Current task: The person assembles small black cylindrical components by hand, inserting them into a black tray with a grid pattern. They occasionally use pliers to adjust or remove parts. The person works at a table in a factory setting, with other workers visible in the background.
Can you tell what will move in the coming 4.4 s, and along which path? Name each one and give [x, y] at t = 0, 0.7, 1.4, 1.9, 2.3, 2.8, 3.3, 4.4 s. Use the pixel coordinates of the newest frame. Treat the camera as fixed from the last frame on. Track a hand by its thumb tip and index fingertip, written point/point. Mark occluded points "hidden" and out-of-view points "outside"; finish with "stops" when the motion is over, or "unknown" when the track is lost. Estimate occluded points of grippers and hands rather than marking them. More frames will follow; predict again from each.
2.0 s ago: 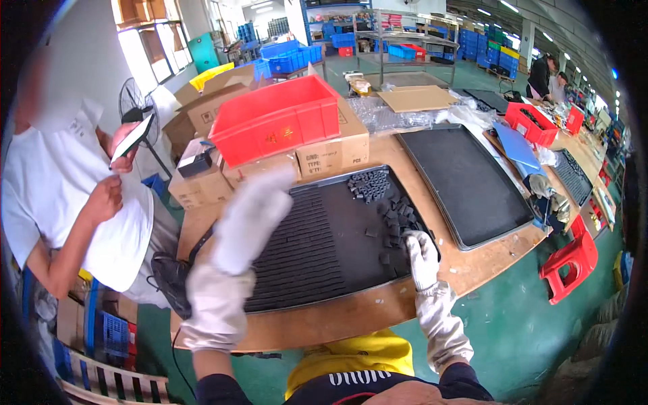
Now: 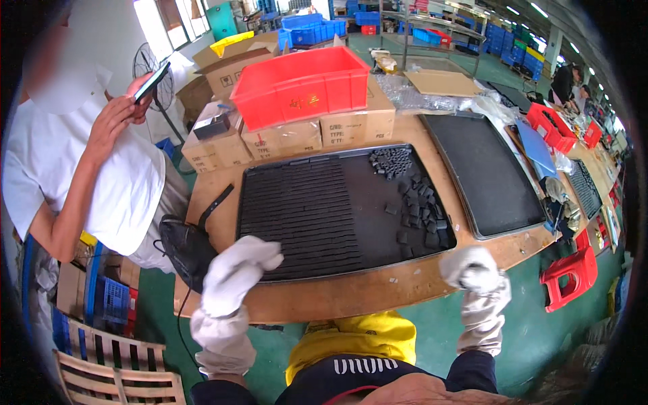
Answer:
small black curved pieces: hidden hidden [370, 213] [358, 200] [369, 205] [366, 208] hidden hidden
left hand: [259, 270]/[271, 251] [389, 216]/[387, 207] [367, 215]/[368, 212] [356, 205]/[355, 196] [365, 212]/[365, 202] [363, 214]/[363, 209] [344, 190]/[344, 180] [371, 263]/[372, 257]
right hand: [467, 273]/[453, 267] [443, 214]/[436, 209] [407, 212]/[406, 207] [388, 196]/[392, 193] [378, 208]/[380, 202] [376, 209]/[375, 202] [468, 179]/[455, 170] [588, 207]/[552, 148]

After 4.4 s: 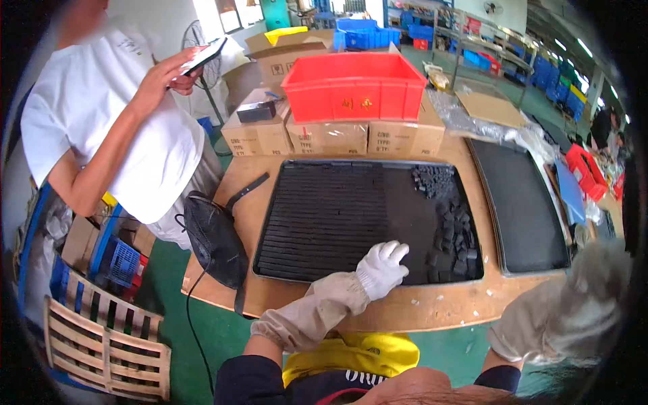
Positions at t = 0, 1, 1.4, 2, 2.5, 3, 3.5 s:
left hand: [398, 280]/[400, 274] [381, 275]/[393, 271] [374, 276]/[387, 272] [407, 326]/[422, 319] [404, 329]/[417, 317] [396, 336]/[406, 318] [430, 258]/[432, 230]
right hand: [622, 259]/[605, 194] [402, 291]/[403, 273] [433, 266]/[437, 254] [429, 266]/[431, 258] [430, 261]/[432, 254] [433, 261]/[434, 255] [438, 244]/[431, 246]

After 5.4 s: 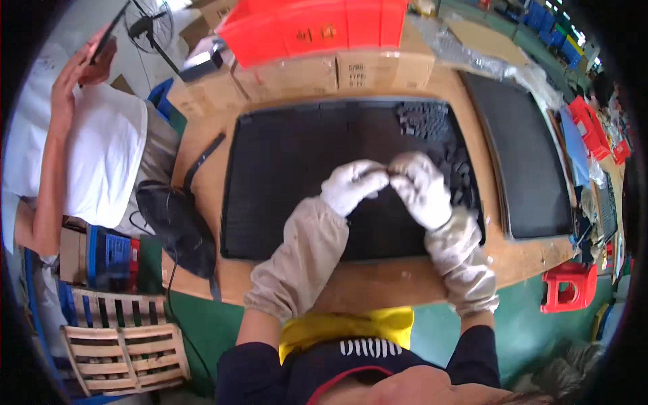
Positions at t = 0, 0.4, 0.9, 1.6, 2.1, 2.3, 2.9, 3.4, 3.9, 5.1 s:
left hand: [383, 181]/[386, 175] [387, 246]/[387, 232] [222, 234]/[257, 180] [277, 186]/[249, 145] [317, 291]/[323, 263] [324, 293]/[329, 268] [340, 282]/[350, 265] [396, 261]/[407, 241] [273, 278]/[290, 255] [433, 201]/[436, 192]
right hand: [391, 178]/[395, 170] [588, 202]/[504, 96] [397, 154]/[342, 150] [392, 164]/[394, 133] [379, 285]/[375, 281] [379, 284]/[373, 281] [388, 285]/[387, 281] [425, 253]/[426, 236] [572, 325]/[559, 332] [452, 181]/[448, 168]

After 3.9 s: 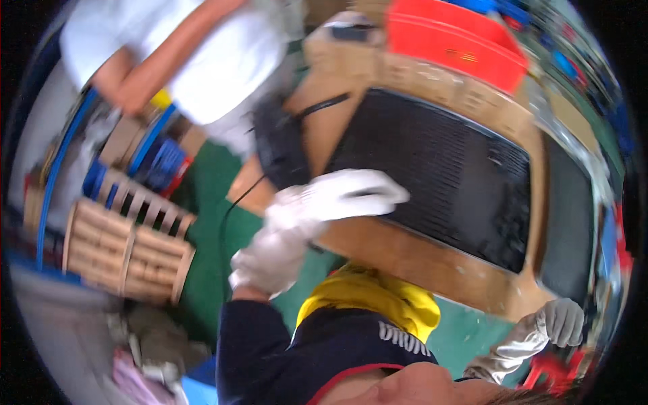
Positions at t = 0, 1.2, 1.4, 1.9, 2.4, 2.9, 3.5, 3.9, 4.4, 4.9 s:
small black curved pieces: hidden hidden hidden hidden hidden [482, 179] [486, 184] [482, 187] [485, 185] [452, 232]
left hand: [386, 210]/[398, 202] [496, 217]/[500, 212] [498, 202]/[502, 193] [491, 199]/[497, 191] [490, 195]/[491, 193] [492, 190]/[491, 185] [486, 194]/[486, 188] [481, 194]/[482, 188] [489, 193]/[485, 191] [484, 160]/[484, 160]
right hand: [576, 337]/[565, 343] [510, 214]/[510, 202] [515, 215]/[516, 200] [524, 214]/[526, 205] [508, 188]/[510, 180] [514, 178]/[518, 172] [498, 193]/[501, 189] [494, 195]/[496, 193] [492, 197]/[499, 188] [458, 240]/[457, 226]

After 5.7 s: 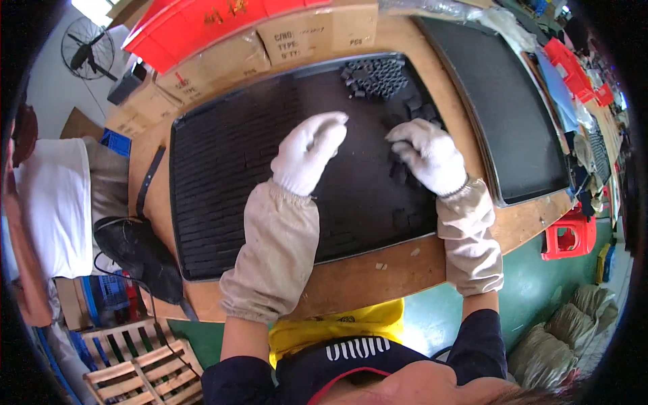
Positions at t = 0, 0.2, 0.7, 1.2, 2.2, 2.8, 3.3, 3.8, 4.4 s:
small black curved pieces: hidden hidden [376, 154] [362, 136] [331, 128] [349, 142] [355, 145] [350, 143] [341, 211]
left hand: [342, 132]/[343, 122] [356, 146]/[356, 131] [374, 162]/[377, 153] [358, 145]/[358, 136] [331, 140]/[328, 129] [346, 153]/[344, 140] [359, 157]/[356, 143] [360, 152]/[355, 144] [322, 114]/[337, 105]
right hand: [398, 153]/[395, 144] [406, 147]/[403, 130] [386, 154]/[383, 146] [399, 104]/[399, 94] [372, 113]/[377, 106] [370, 141]/[379, 131] [382, 143]/[383, 133] [374, 149]/[373, 132] [358, 210]/[342, 203]

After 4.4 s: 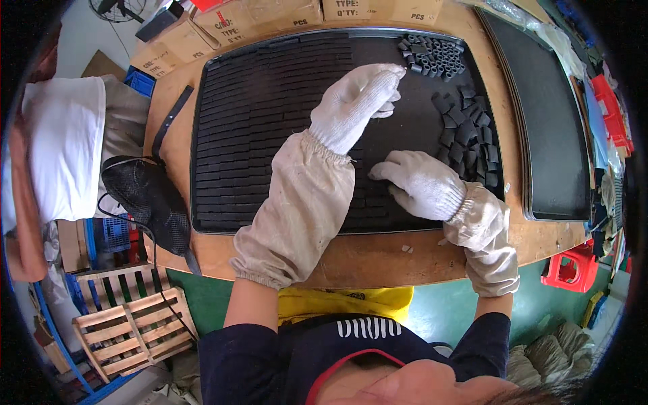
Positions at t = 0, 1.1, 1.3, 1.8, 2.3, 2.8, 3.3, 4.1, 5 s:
small black curved pieces: hidden [420, 110] [410, 122] [404, 120] [401, 115] [397, 116] [395, 109] [375, 175] hidden
left hand: [383, 77]/[397, 72] [408, 122]/[413, 99] [407, 138]/[409, 111] [412, 132]/[402, 114] [405, 126]/[400, 111] [398, 125]/[391, 110] [397, 119]/[393, 106] [382, 87]/[385, 85] [387, 100]/[391, 98]
right hand: [394, 186]/[379, 176] [433, 117]/[434, 108] [419, 125]/[416, 120] [451, 85]/[452, 76] [445, 83]/[447, 74] [417, 116]/[424, 107] [415, 123]/[418, 108] [387, 179]/[378, 166] [451, 118]/[451, 114]

